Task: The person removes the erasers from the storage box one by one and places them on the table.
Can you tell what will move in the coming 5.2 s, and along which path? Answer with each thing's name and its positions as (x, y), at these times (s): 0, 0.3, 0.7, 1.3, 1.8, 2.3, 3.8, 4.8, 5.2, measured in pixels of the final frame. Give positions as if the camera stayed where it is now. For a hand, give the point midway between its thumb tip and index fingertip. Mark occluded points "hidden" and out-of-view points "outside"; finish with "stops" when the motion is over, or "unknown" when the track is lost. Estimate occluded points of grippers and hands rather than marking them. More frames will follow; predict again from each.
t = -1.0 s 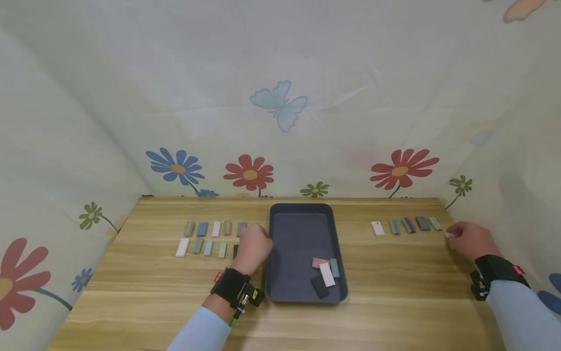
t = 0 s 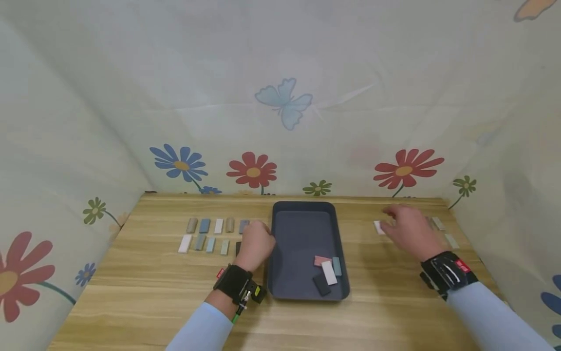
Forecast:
pink eraser: (322, 260) (322, 260) (318, 258) (313, 254) (311, 236) hidden hidden (437, 242) (437, 242)
right hand: (382, 218) (319, 244) (316, 253) (318, 250) (317, 235) (373, 210) (429, 236) (332, 264) (325, 260)

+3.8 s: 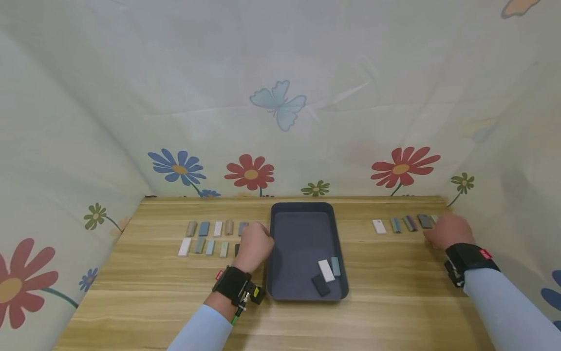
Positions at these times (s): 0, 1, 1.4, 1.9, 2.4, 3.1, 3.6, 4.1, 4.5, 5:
teal eraser: (336, 266) hidden hidden hidden (366, 224) (418, 237) (418, 240) stops
right hand: (427, 234) (330, 264) (323, 260) (324, 248) (365, 224) (413, 236) (413, 238) (385, 229) (325, 242) (318, 259)

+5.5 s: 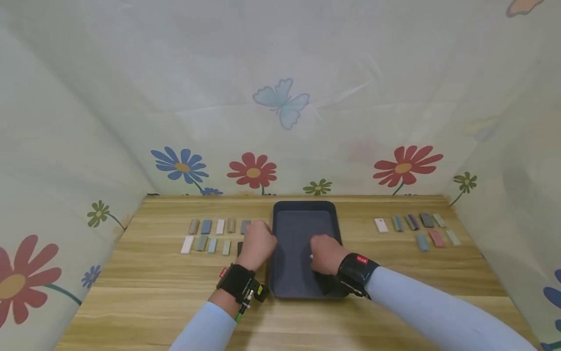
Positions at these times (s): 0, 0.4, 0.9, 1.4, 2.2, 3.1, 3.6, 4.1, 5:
white eraser: (312, 256) (314, 244) (350, 221) (402, 227) (403, 234) (406, 238) stops
right hand: (318, 256) (320, 246) (352, 221) (401, 232) (404, 240) (370, 227) (318, 261) (323, 274) (322, 276)

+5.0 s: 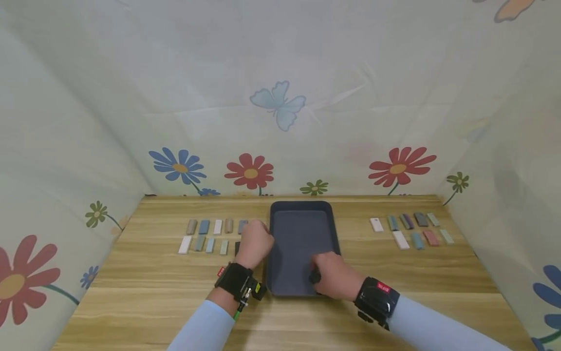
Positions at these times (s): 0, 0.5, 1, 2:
black eraser: (315, 276) (355, 233) (382, 237) (383, 241)
left hand: (271, 238) (272, 238) (272, 238) (235, 205)
right hand: (319, 274) (355, 233) (381, 236) (390, 219)

